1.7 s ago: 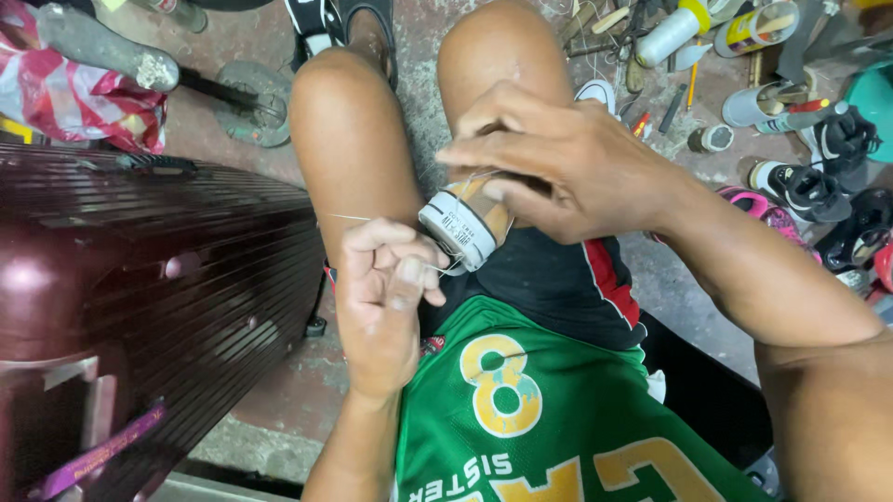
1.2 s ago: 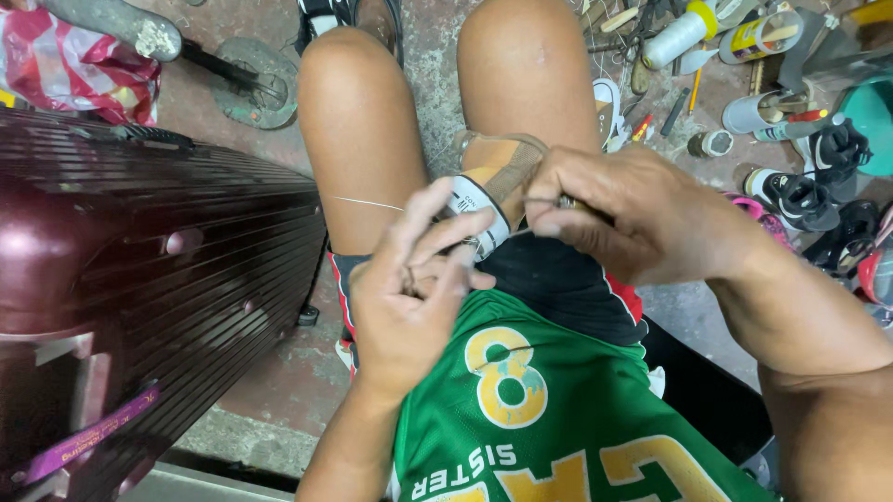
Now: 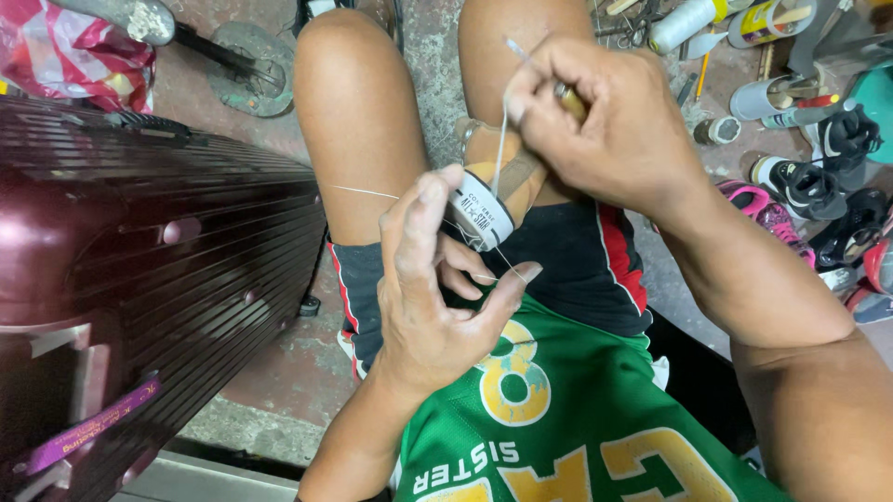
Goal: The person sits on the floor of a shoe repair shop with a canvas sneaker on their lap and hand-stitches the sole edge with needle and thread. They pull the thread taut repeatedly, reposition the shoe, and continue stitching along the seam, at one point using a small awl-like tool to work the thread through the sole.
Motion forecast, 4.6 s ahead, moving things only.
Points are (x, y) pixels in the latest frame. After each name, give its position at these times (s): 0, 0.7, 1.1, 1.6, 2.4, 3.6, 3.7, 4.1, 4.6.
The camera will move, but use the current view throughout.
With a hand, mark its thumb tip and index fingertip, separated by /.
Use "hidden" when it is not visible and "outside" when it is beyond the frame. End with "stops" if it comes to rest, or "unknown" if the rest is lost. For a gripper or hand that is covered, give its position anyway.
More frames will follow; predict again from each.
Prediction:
tan canvas sneaker: (494, 184) (498, 180) (493, 176) (498, 167) (500, 164) (489, 175) (492, 175) (490, 173) (482, 171)
wooden-handled stitching awl: (564, 93) (527, 248) (523, 235) (559, 206) (539, 214) (566, 187) (571, 199) (570, 218) (544, 231)
white stitching thread: (498, 174) (497, 262) (404, 202) (454, 230) (418, 239) (466, 229) (520, 226) (513, 234) (369, 219)
left hand: (529, 269)/(427, 179) (481, 273)/(435, 201) (399, 255)/(402, 275) (395, 259)/(406, 256) (315, 249)/(303, 267) (467, 231)/(426, 261) (469, 227)/(428, 262) (468, 216)/(437, 253) (447, 202)/(429, 239)
right hand: (518, 112)/(517, 104) (545, 258)/(524, 214) (476, 251)/(482, 204) (511, 228)/(517, 182) (494, 219)/(500, 178) (536, 206)/(534, 193) (541, 219)/(540, 197) (548, 241)/(549, 219) (562, 226)/(570, 228)

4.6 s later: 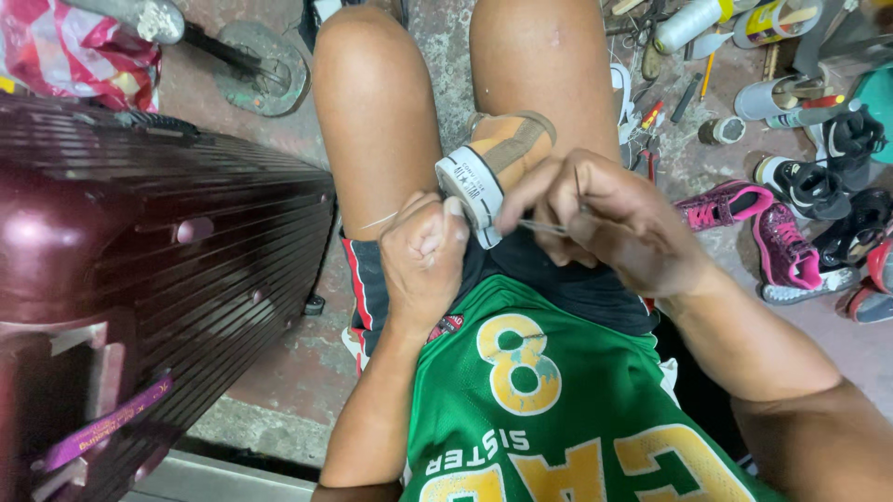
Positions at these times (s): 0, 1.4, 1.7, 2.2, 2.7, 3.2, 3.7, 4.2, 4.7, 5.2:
tan canvas sneaker: (493, 170) (508, 165) (508, 164) (510, 171) (519, 163) (525, 155) (515, 160) (525, 169) (520, 171) (514, 169)
wooden-handled stitching awl: (558, 230) hidden (585, 150) (545, 221) (549, 210) (561, 197) (574, 183) (648, 176) (634, 183) (602, 198)
white stitching thread: (380, 219) (454, 230) (481, 214) (482, 217) (500, 208) (509, 188) (507, 184) (389, 159) (485, 216) (422, 230)
left hand: (458, 201)/(439, 238) (510, 219)/(442, 234) (508, 221)/(453, 220) (504, 226)/(461, 215) (519, 217)/(470, 211) (533, 203)/(482, 191) (530, 201)/(480, 190) (288, 188)/(263, 182) (426, 227)/(420, 229) (493, 227)/(502, 212)
right hand: (576, 225)/(584, 228) (534, 194)/(554, 206) (576, 156)/(574, 178) (578, 238)/(552, 218) (601, 228)/(569, 210) (600, 204)/(573, 191) (565, 191)/(571, 181) (612, 191)/(604, 185) (607, 196)/(597, 191) (585, 205)/(576, 201)

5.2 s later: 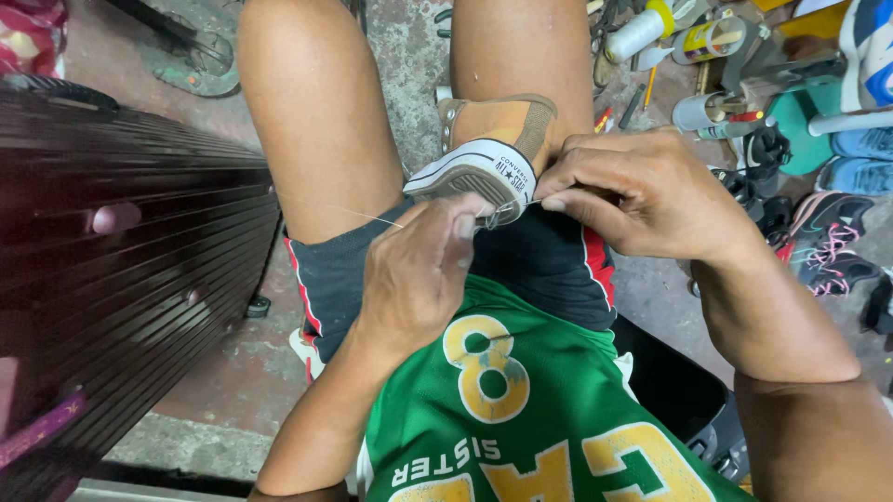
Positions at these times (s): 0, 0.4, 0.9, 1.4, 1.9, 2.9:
wooden-handled stitching awl: (575, 192) (574, 197) (566, 204) (560, 215) (545, 215) (570, 214)
white stitching thread: (391, 222) (475, 221) (458, 213) (441, 211) (449, 208) (438, 214)
left hand: (467, 220)/(477, 204) (505, 237)/(468, 202) (424, 220)/(420, 218) (387, 199)/(399, 204) (389, 196)/(400, 204) (436, 244)/(405, 198)
right hand: (558, 200)/(549, 195) (551, 209)/(546, 199) (546, 213)/(540, 200) (523, 242)/(525, 194) (514, 215)/(526, 204) (553, 245)/(577, 177)

